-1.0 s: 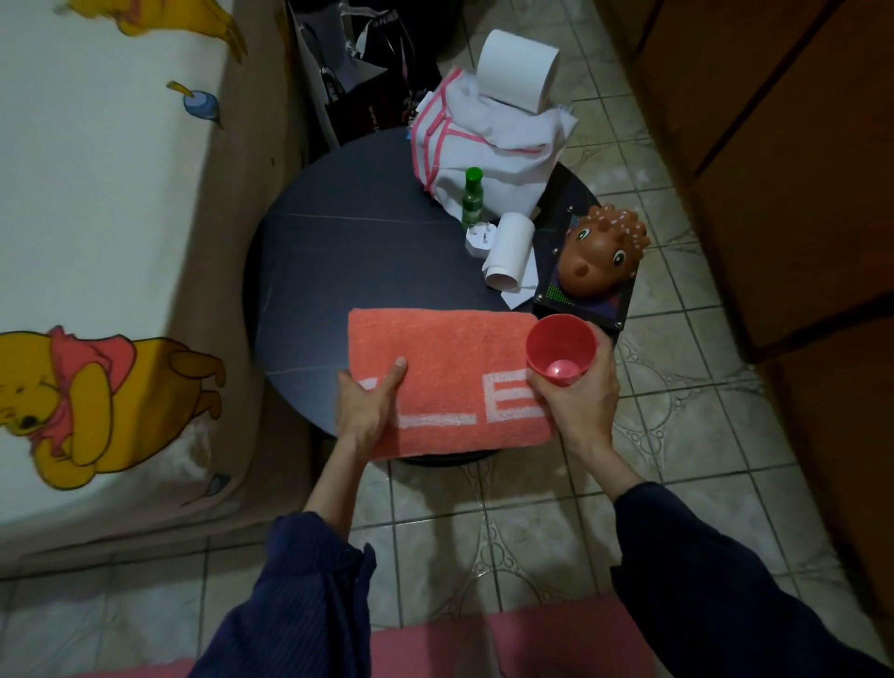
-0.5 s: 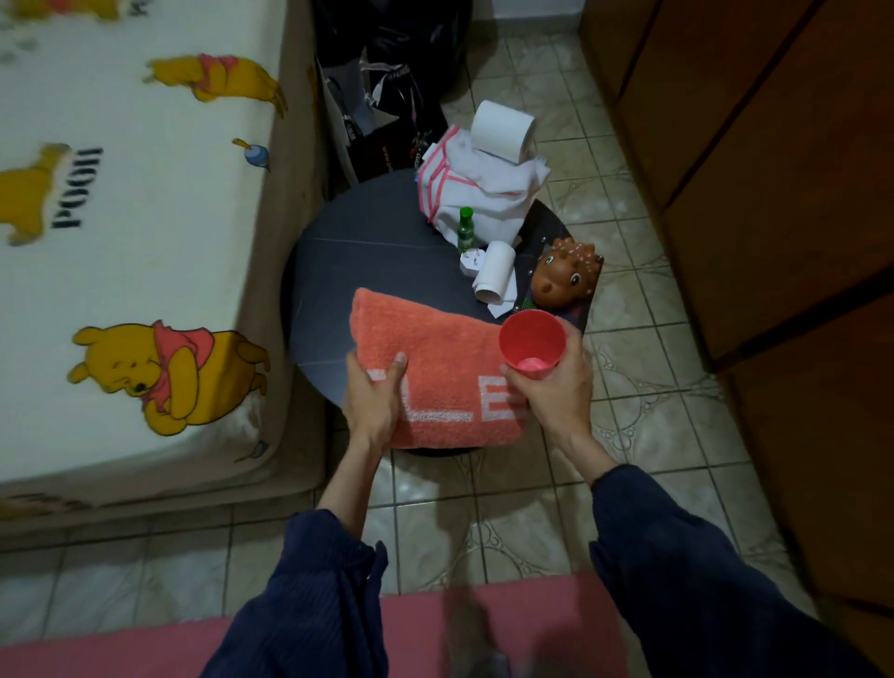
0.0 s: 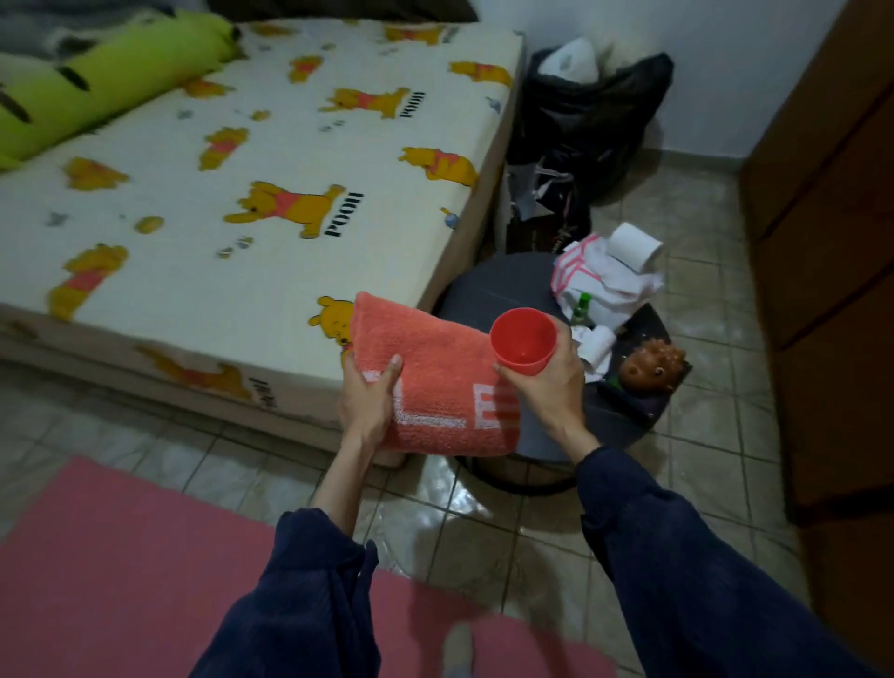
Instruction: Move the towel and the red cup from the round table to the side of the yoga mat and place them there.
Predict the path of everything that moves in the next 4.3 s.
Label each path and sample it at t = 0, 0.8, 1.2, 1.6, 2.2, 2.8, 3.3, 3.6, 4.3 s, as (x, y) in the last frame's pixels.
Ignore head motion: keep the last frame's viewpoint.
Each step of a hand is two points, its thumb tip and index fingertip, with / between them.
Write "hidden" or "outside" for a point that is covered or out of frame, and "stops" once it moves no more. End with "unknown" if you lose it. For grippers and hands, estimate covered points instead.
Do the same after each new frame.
folded orange towel: (433, 380) outside outside outside outside outside (39, 407) (103, 423) (134, 440)
red plastic cup: (524, 343) (29, 417) outside outside outside outside (70, 406) (132, 425) (156, 437)
left hand: (403, 353)/(375, 350) outside outside outside outside outside (12, 392)/(21, 388) (81, 410)/(89, 405) (110, 427)/(113, 424)
right hand: (492, 365)/(542, 317) outside/(59, 371) outside outside outside outside (48, 411)/(88, 395) (113, 430)/(147, 417) (140, 442)/(168, 429)

